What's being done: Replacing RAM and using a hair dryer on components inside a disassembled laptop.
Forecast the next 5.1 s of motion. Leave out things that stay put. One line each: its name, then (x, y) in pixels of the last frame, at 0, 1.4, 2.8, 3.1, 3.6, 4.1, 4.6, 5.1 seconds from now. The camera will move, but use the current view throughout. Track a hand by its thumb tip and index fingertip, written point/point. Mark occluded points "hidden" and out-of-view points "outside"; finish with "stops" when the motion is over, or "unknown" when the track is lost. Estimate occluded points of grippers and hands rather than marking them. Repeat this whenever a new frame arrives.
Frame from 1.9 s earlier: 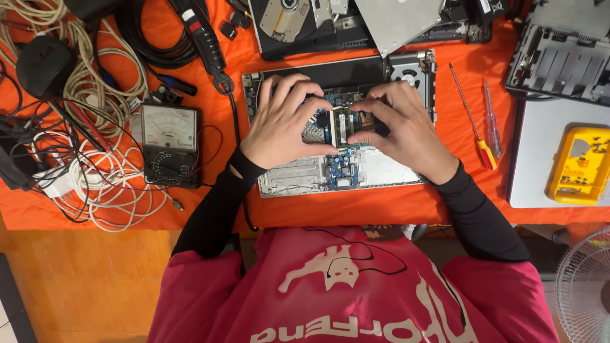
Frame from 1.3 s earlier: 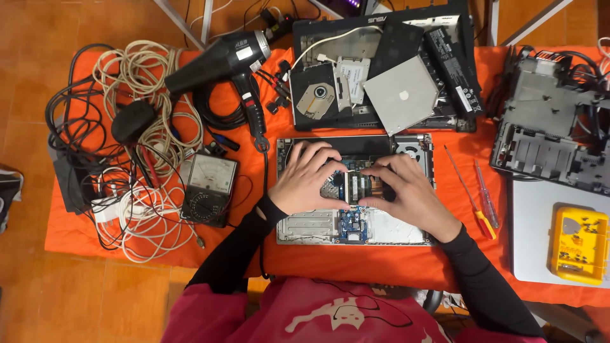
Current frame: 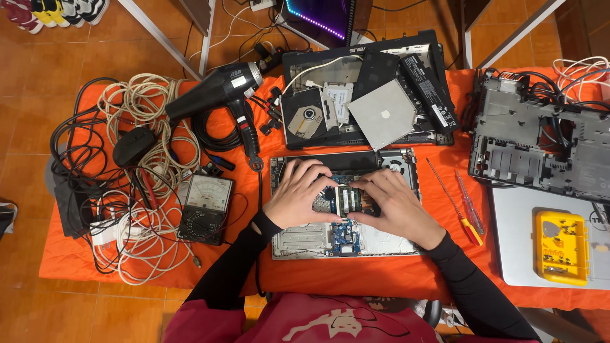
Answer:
black hair dryer: (221, 89) (219, 84) (440, 216) (491, 235) (446, 249) (441, 251) (438, 256) (435, 243)
left hand: (339, 224)/(332, 187) (257, 119)/(231, 114) (378, 290)/(375, 270) (337, 183)/(330, 174) (359, 206)/(354, 167) (358, 211)/(352, 170) (357, 211)/(351, 170) (358, 212)/(348, 172)
right hand: (351, 220)/(353, 186) (344, 215)/(347, 172) (408, 227)/(404, 213) (451, 246)/(452, 258) (423, 264)/(425, 268) (420, 265)/(421, 266) (417, 269)/(417, 265) (411, 255)/(414, 258)

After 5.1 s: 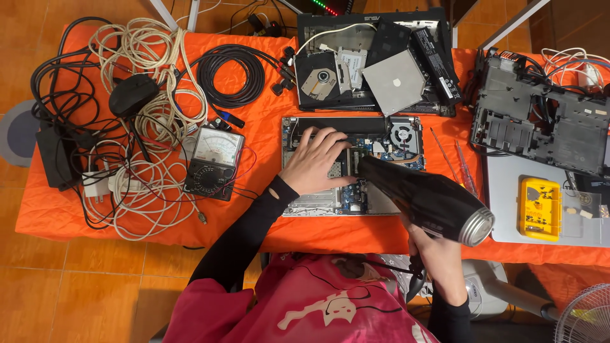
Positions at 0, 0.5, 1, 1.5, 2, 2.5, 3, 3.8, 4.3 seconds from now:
black hair dryer: (432, 200) (428, 193) (425, 189) (425, 190) (425, 190) (428, 190) (424, 191) (427, 192) (431, 193)
left hand: (353, 182)/(344, 144) (353, 180)/(344, 141) (353, 180)/(345, 141) (353, 180)/(345, 142) (352, 180)/(346, 143) (352, 179)/(346, 142) (353, 180)/(346, 142) (347, 151)/(335, 141) (315, 119)/(311, 119)
right hand: (404, 220)/(406, 222) (402, 212)/(402, 214) (398, 207)/(400, 212) (399, 207)/(401, 213) (399, 206)/(400, 210) (400, 207)/(402, 212) (400, 214)/(395, 203) (402, 212)/(400, 204) (403, 213)/(403, 206)

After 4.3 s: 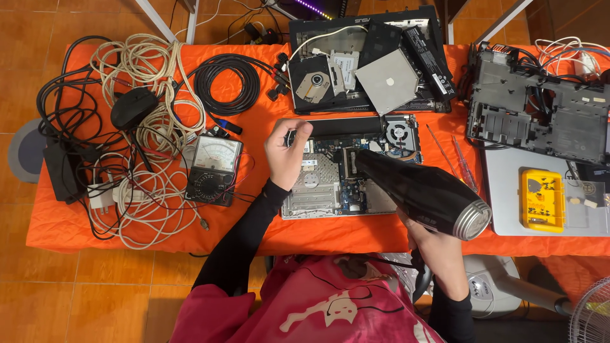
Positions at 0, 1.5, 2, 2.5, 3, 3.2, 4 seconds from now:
black hair dryer: (430, 195) (429, 193) (430, 195) (431, 190) (422, 189) (423, 197) (439, 235)
left hand: (311, 127)/(307, 127) (301, 124)/(303, 130) (300, 124)/(301, 131) (280, 122)/(288, 133) (266, 125)/(275, 124) stops
right hand: (402, 217)/(402, 210) (402, 212)/(402, 217) (402, 213)/(403, 218) (407, 215)/(406, 213) (399, 209)/(399, 211) (398, 219)/(400, 216) (416, 259)/(415, 251)

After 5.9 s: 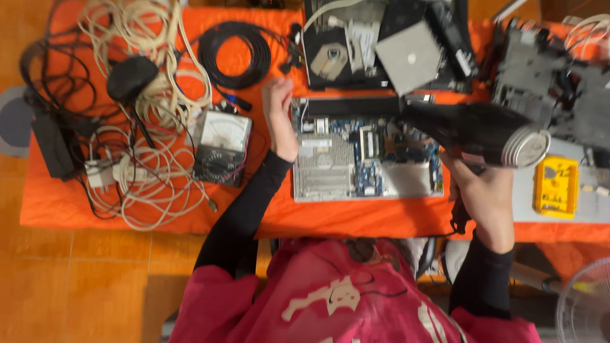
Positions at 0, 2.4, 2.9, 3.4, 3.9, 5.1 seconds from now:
black hair dryer: (481, 133) (431, 163) (454, 234) (500, 241) (513, 221) (475, 46)
right hand: (446, 156)/(449, 156) (409, 205)/(401, 191) (470, 270)/(465, 257) (472, 270)/(472, 251) (477, 248)/(481, 248) (423, 100)/(430, 107)

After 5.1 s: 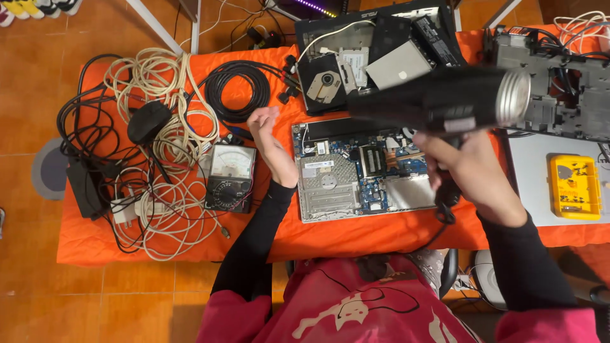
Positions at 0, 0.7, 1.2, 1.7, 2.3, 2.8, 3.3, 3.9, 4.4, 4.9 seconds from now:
black hair dryer: (450, 103) (233, 37) (237, 61) (224, 68) stops
silver optical drive: (399, 67) (399, 67) (399, 67) (389, 71) (390, 58) (364, 66) stops
left hand: (267, 122)/(271, 113) (261, 121)/(252, 116) (272, 119)/(265, 113) (280, 118)/(273, 112) (288, 116)/(280, 109) (300, 124)/(294, 116) (299, 124)/(291, 116) (296, 123)/(288, 118) (299, 123)/(292, 117) (318, 142)/(314, 132)
right hand: (418, 140)/(426, 145) (240, 50)/(246, 64) (263, 87)/(278, 83) (373, 98)/(411, 57) (410, 55)/(434, 37) (434, 88)/(430, 72) (419, 102)/(417, 94) (414, 70)/(419, 72) (404, 63)/(409, 68) (421, 122)/(414, 116)

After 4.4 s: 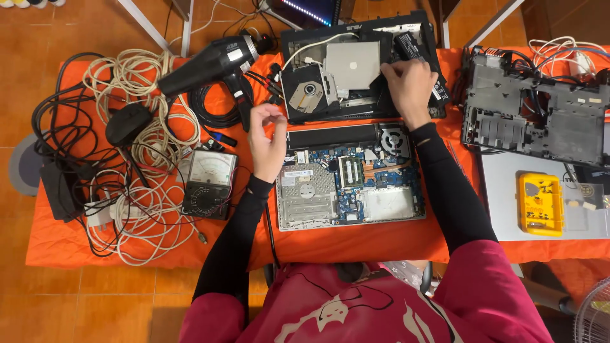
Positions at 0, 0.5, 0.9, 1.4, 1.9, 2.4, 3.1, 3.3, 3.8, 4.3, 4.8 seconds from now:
left hand: (282, 118)/(276, 112) (300, 137)/(296, 127) (314, 171)/(310, 144) (317, 174)/(313, 150) (317, 172)/(313, 151) (319, 171)/(316, 150) (318, 174)/(316, 152) (318, 174)/(315, 152) (316, 170)/(315, 150) stops
right hand: (385, 67)/(390, 72) (397, 122)/(392, 116) (388, 133)/(382, 128) (385, 137)/(380, 130) (383, 136)/(378, 129) (383, 134)/(378, 128) stops

